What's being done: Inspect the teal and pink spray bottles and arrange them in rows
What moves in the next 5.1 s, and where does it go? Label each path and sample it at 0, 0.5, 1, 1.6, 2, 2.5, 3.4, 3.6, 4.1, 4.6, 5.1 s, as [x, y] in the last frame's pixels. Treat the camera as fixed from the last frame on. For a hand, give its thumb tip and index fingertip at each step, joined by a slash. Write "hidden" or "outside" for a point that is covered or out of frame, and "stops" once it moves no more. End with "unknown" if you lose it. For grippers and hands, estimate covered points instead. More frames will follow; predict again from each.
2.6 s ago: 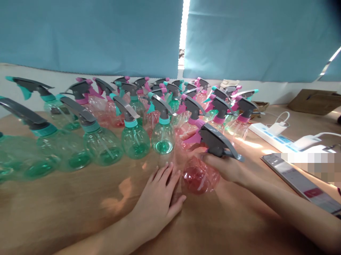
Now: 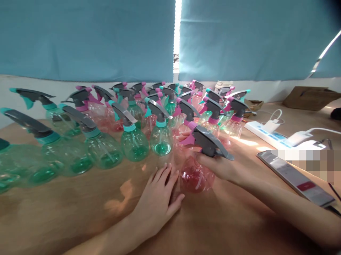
pink spray bottle: [200, 165] [206, 165] [247, 171] [296, 120] [259, 121] [258, 119] [252, 131] stops
teal spray bottle: [6, 178] [6, 178] [6, 178] [6, 178] [6, 178] [6, 178] [6, 178] [6, 178] [6, 178] outside outside
left hand: [181, 195]/[180, 173] [180, 192]/[180, 173] [192, 187]/[189, 170] [232, 185]/[227, 169] [236, 179]/[233, 164] [236, 178]/[234, 163] [146, 209]/[150, 188] [98, 227]/[105, 202] outside outside outside
right hand: [195, 153]/[186, 147] [192, 159]/[192, 143] [234, 172]/[226, 168] [287, 113]/[276, 112] [254, 113]/[252, 118] [259, 114]/[260, 111] [156, 200]/[153, 177] [109, 214]/[110, 191] [35, 248]/[36, 228] outside outside

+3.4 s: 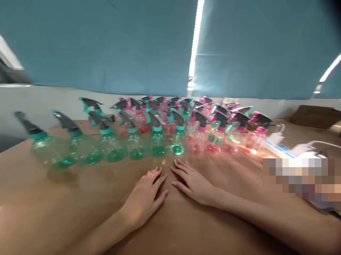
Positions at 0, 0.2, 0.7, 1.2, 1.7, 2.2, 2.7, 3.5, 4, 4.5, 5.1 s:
teal spray bottle: [49, 146] [49, 146] [49, 146] [50, 155] [23, 182] [143, 181] [206, 169] [207, 159] [205, 155] [206, 159] [206, 157]
left hand: [166, 190]/[168, 177] [131, 197]/[134, 182] [44, 185]/[51, 182] [58, 157]/[54, 152] [47, 186]/[20, 177] [161, 197]/[142, 171] [212, 196]/[198, 160] [191, 189]/[189, 166] stops
right hand: [174, 184]/[171, 168] [139, 189]/[138, 175] [90, 204]/[87, 193] [71, 208]/[63, 200] [78, 202]/[71, 190] [125, 171]/[138, 150] [199, 152]/[191, 141] [201, 154]/[189, 142] [198, 150]/[190, 149] [198, 148]/[208, 155] [198, 149]/[197, 155]

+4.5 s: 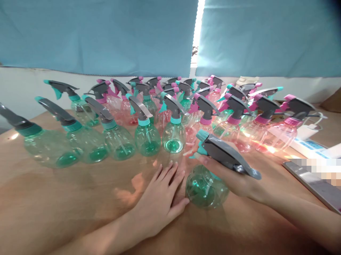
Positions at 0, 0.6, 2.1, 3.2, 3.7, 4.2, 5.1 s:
right hand: [199, 156]/[214, 168] [198, 159]/[197, 167] [205, 164]/[188, 159] [206, 166]/[219, 173] [208, 165]/[213, 174] [205, 165]/[196, 165] [206, 166]/[192, 161]

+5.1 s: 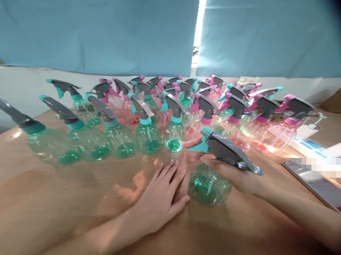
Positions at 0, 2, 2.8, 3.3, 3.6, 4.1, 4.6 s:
right hand: [206, 164]/[192, 159] [204, 161]/[194, 155] [208, 161]/[200, 163] [208, 163]/[195, 157] [212, 166]/[211, 168] unknown

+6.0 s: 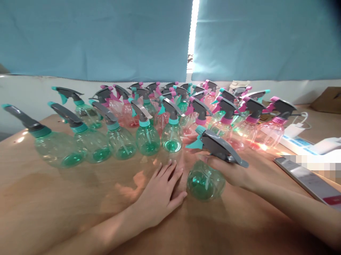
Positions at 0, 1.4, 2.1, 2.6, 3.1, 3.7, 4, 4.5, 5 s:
teal spray bottle: [208, 171] [209, 172] [208, 173] [190, 181] [81, 224] outside [19, 164] [22, 160] [20, 161]
teal spray bottle: [55, 145] [55, 145] [55, 145] [55, 145] [55, 145] [55, 145] [57, 155] [63, 153] [56, 162]
left hand: [186, 194]/[184, 170] [184, 194]/[184, 169] [183, 192]/[183, 169] [191, 214]/[185, 174] [97, 242]/[77, 199] outside [21, 169]/outside [28, 165]/outside [28, 165]/outside
right hand: [200, 157]/[185, 140] [204, 159]/[197, 154] [199, 156]/[186, 143] [180, 162]/[171, 150] [3, 238]/[17, 202] [5, 142]/[19, 132] [12, 134]/[35, 118] [23, 134]/[50, 131] [5, 145]/[41, 143]

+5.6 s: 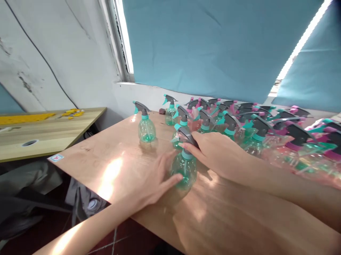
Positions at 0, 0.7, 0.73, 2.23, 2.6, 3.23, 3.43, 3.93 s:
teal spray bottle: [184, 166] [250, 187] [254, 188] [281, 184] stops
left hand: [182, 175]/[178, 152] [269, 218]/[252, 171] [274, 220]/[257, 173] [255, 200]/[244, 177] [253, 198]/[245, 178] [248, 192]/[247, 177] stops
right hand: [185, 145]/[196, 154] [268, 187]/[258, 157] [270, 185]/[260, 156] [285, 165]/[280, 161] unknown

